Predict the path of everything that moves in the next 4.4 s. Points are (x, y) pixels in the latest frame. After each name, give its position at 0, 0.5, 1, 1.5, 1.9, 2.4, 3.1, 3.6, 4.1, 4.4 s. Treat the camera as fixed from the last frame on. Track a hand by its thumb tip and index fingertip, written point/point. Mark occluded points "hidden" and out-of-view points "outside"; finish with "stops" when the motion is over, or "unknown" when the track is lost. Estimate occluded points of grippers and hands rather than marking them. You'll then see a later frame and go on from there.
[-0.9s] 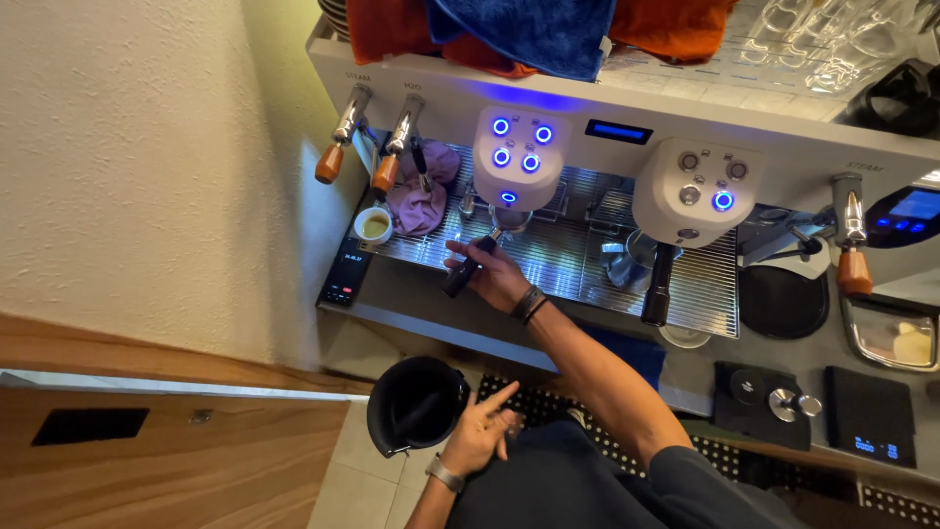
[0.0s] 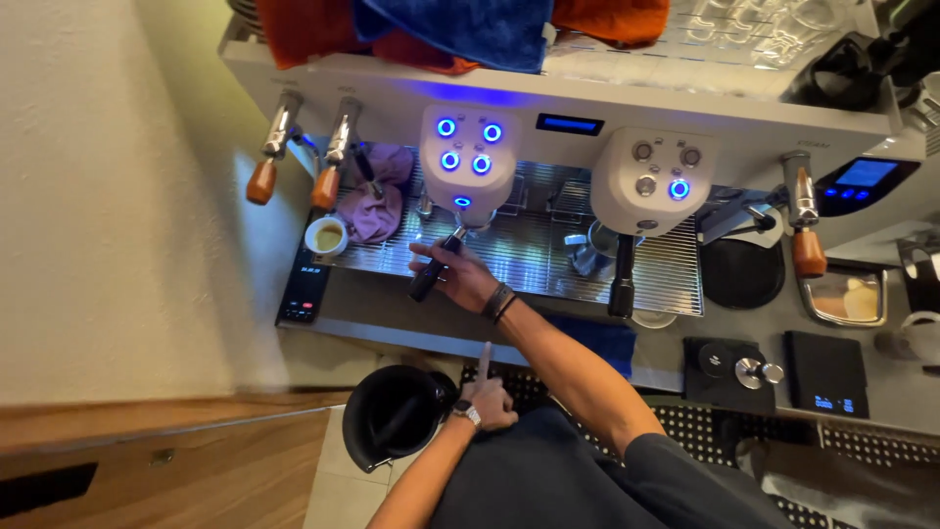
black-handled portafilter: (445, 251) (438, 243) (417, 227) (436, 243) (439, 240) (467, 240) stops
black-handled portafilter: (623, 269) (623, 269) (623, 269) (623, 269) (623, 269) (623, 269) (623, 269) (626, 265) (558, 255) (587, 327)
small steel pitcher: (593, 248) (593, 248) (593, 248) (593, 248) (593, 248) (593, 248) (570, 230) (467, 222) (475, 224) (475, 224)
left hand: (515, 409)/(503, 410) (507, 392)/(516, 371) (509, 401)/(515, 385) (508, 400)/(512, 385) (520, 390)/(517, 380) (526, 321)/(525, 311) (539, 227)/(532, 236) (440, 217)/(437, 230) (421, 241)/(413, 235) (526, 292)/(524, 318)
right hand: (430, 245)/(437, 243) (423, 237)/(430, 236) (414, 207)/(422, 208) (424, 215)/(426, 218) (460, 217)/(430, 233) (490, 227)/(479, 228) (526, 309)/(513, 299) (615, 232)/(620, 247) (575, 227)/(570, 245) (568, 329)/(576, 352)

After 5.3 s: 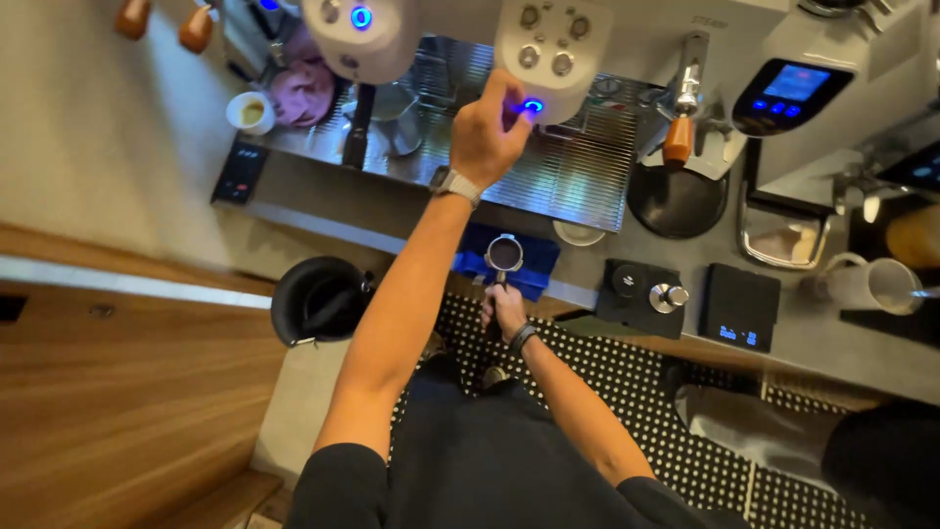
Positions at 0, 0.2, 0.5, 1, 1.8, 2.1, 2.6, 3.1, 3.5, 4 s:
black-handled portafilter: (501, 279) (502, 277) (493, 282) (339, 306) (335, 299) (336, 302) (507, 354) (664, 409) (642, 410) (616, 400)
dark green cloth: (590, 323) (590, 323) (590, 323) (590, 323) (590, 323) (590, 323) (590, 323) (604, 322) (595, 359) (597, 353)
left hand: (527, 113)/(518, 102) (528, 111)/(521, 100) (531, 115)/(529, 92) (329, 337)/(327, 325) (294, 339)/(297, 339) (294, 340)/(300, 339) (454, 364)/(454, 370) (589, 336)/(576, 340) (579, 356)/(574, 350) (561, 363)/(572, 354)
right hand: (488, 289)/(491, 298) (490, 288)/(493, 297) (483, 301)/(489, 310) (339, 321)/(349, 314) (331, 313)/(345, 303) (332, 318)/(348, 307) (501, 365)/(489, 363) (677, 414)/(633, 412) (647, 413)/(619, 416) (615, 403)/(617, 411)

